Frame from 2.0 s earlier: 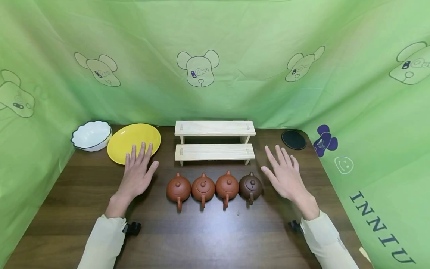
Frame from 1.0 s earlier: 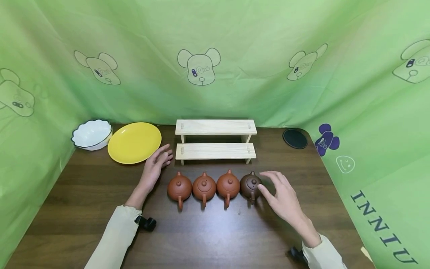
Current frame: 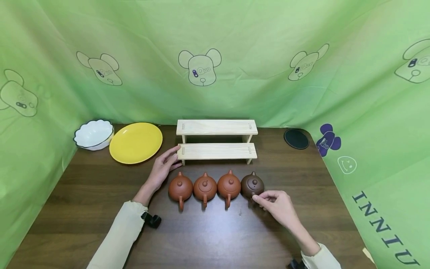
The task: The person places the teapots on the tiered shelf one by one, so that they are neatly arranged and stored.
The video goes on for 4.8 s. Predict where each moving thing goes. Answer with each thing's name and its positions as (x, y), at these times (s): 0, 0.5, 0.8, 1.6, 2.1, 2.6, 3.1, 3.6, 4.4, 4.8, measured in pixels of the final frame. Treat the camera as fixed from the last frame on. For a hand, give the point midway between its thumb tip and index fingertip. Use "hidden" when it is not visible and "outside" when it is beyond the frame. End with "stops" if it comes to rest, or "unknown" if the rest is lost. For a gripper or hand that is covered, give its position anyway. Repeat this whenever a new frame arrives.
dark brown clay teapot: (253, 186) (253, 186) (253, 185) (255, 177) (257, 165) (246, 156) (232, 143) (221, 133) (207, 125) (205, 124)
right hand: (258, 202) (255, 201) (255, 200) (261, 190) (262, 179) (251, 169) (237, 154) (223, 143) (208, 132) (203, 130)

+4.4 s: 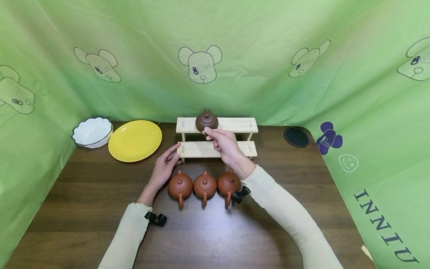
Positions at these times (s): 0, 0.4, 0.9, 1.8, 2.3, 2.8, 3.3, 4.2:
right hand: (207, 130) (203, 128) (204, 126) (209, 127) (218, 132) (224, 145) (230, 159) (243, 180)

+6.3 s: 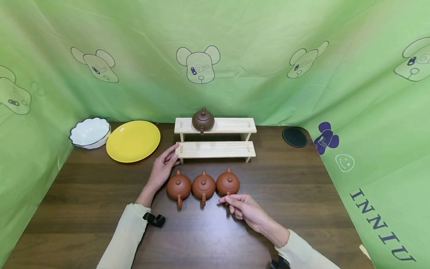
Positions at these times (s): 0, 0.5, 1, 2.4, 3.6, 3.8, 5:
red clay teapot: (228, 184) (229, 182) (232, 174) (236, 131) (234, 121) stops
right hand: (224, 203) (226, 201) (232, 191) (238, 145) (235, 131) (235, 131) (247, 138)

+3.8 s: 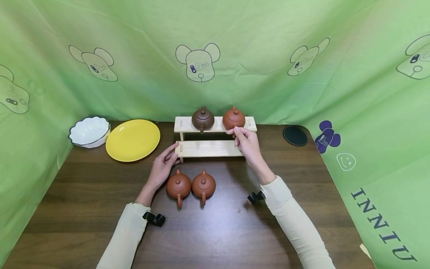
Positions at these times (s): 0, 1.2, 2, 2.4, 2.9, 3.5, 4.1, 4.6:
right hand: (235, 130) (248, 137) (235, 172) (230, 183) (220, 195) (207, 205) (202, 203) (203, 203)

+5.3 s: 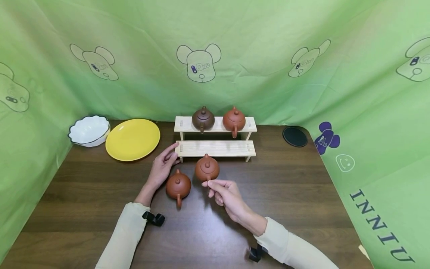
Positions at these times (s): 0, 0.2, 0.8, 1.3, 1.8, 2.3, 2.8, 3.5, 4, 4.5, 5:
red clay teapot: (207, 170) (208, 162) (202, 152) (199, 147) (199, 143) stops
right hand: (206, 185) (207, 177) (201, 165) (197, 158) (197, 152) (196, 152) (197, 152) (203, 153) (207, 161) (205, 172) (201, 184)

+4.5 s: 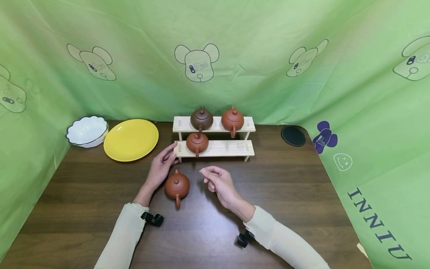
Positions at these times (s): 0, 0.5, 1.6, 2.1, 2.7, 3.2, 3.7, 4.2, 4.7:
red clay teapot: (177, 186) (177, 186) (177, 185) (179, 185) (184, 184) (193, 178) (207, 170) (218, 162) (227, 153)
right hand: (204, 172) (200, 184) (174, 207) (179, 204) (185, 200) (192, 195) (206, 188) (218, 178) (226, 167)

